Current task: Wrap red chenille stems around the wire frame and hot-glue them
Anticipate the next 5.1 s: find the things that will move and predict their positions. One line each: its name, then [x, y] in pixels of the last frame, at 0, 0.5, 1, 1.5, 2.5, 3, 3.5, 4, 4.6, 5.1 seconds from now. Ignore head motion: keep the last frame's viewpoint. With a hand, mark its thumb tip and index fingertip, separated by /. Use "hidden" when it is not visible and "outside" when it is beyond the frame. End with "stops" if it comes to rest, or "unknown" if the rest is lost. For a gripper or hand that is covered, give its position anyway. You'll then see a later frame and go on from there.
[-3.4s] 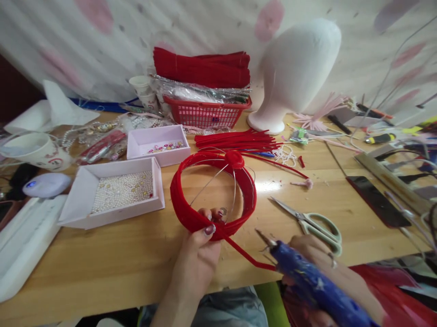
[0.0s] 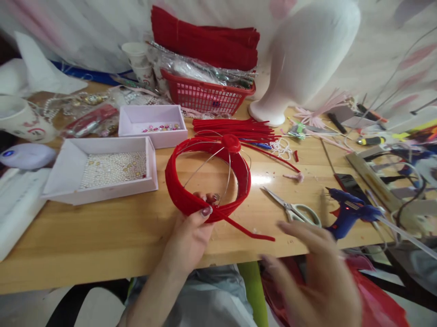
wire frame wrapped in red chenille stems: [208, 178] [205, 177] [209, 173] [217, 170] [220, 167] [214, 174] [211, 175] [213, 179] [221, 174] [228, 180]
scissors with pale green handles: [294, 212] [294, 212] [294, 212] [294, 212] [294, 212] [294, 212] [294, 212] [296, 219] [253, 258] [260, 258]
left hand: [212, 207]/[204, 200] [210, 197]/[205, 190] [204, 172]/[202, 174] [197, 164]/[221, 157] [248, 197]/[235, 171] [229, 191]/[220, 187] [219, 195]/[208, 195] [221, 201]/[209, 200] [234, 184]/[221, 169] [242, 196]/[229, 195]

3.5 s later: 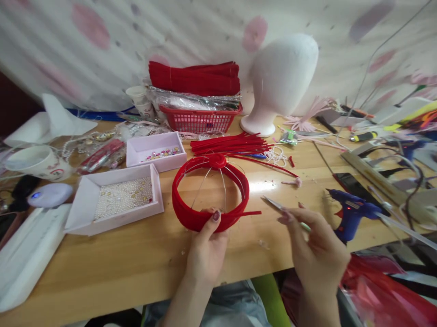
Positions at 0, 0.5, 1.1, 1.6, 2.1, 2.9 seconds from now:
wire frame wrapped in red chenille stems: [210, 193] [212, 197] [219, 192] [225, 197] [228, 198] hidden
scissors with pale green handles: [290, 216] [301, 225] [261, 271] [268, 271] [261, 264] [256, 260]
left hand: [219, 212]/[210, 212] [222, 217]/[211, 217] [231, 200]/[219, 186] [239, 211]/[229, 210] [243, 215]/[238, 215] unknown
right hand: [286, 218]/[282, 213] [303, 236]/[304, 235] outside/[254, 280] outside/[257, 277] outside/[253, 277] [241, 272]/[253, 275]

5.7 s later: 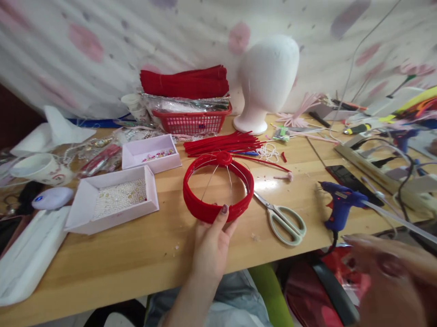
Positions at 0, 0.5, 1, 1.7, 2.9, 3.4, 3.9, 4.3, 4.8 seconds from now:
blue hot glue gun: [342, 201] [344, 201] [308, 240] [265, 244] [277, 248] [315, 245] [344, 198] [337, 195] [337, 195]
left hand: [228, 206]/[216, 195] [219, 205]/[215, 197] [227, 213]/[219, 198] [230, 215]/[223, 202] [229, 215]/[223, 200] stops

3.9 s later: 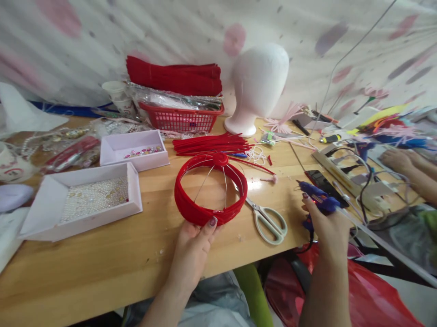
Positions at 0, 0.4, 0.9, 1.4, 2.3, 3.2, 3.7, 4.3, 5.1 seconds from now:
wire frame wrapped in red chenille stems: [211, 190] [212, 189] [212, 191] [217, 190] [217, 189] [217, 191] [217, 190] [217, 189] [228, 186]
left hand: [216, 216]/[210, 198] [216, 216]/[210, 199] [218, 216]/[212, 199] [179, 232]/[191, 230] [203, 204]/[207, 209] [202, 211]/[205, 213] [204, 208]/[205, 210] [202, 204]/[202, 209] [212, 193]/[209, 200]
right hand: [303, 196]/[304, 198] [322, 215]/[333, 220] [240, 189]/[233, 185] [241, 175]/[233, 175] [242, 177]/[234, 176] [242, 181]/[234, 180] [242, 181]/[234, 180] [242, 182]/[233, 182] [250, 180]/[241, 178]

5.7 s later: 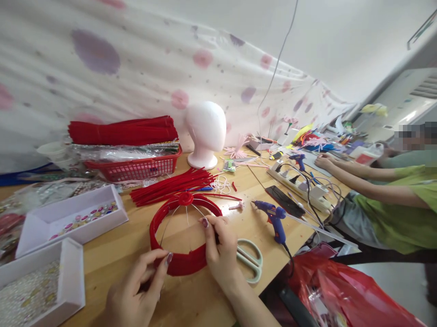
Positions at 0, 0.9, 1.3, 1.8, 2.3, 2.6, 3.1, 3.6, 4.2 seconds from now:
left hand: [166, 259]/[165, 256] [166, 256]/[164, 255] [166, 255]/[166, 257] [164, 254]/[166, 258] [172, 261]/[173, 256] [175, 263]/[173, 259] [173, 263]/[173, 263] [171, 261]/[173, 264] [171, 259]/[170, 262]
right hand: [208, 223]/[199, 225] [205, 224]/[197, 225] [204, 224]/[198, 224] [203, 225]/[196, 225] [203, 224]/[196, 226] [202, 226]/[196, 228] [200, 228]/[194, 228] stops

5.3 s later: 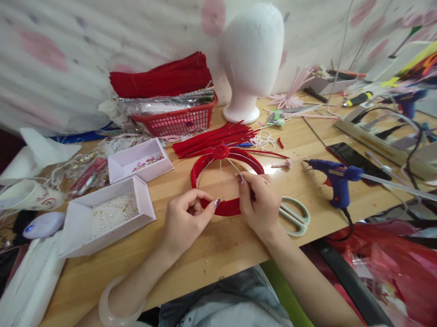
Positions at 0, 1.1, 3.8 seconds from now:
left hand: [214, 202]/[213, 206] [222, 221]/[228, 218] [180, 186]/[181, 189]
right hand: [241, 179]/[234, 180] [257, 173]/[248, 171] [344, 159]/[383, 148]

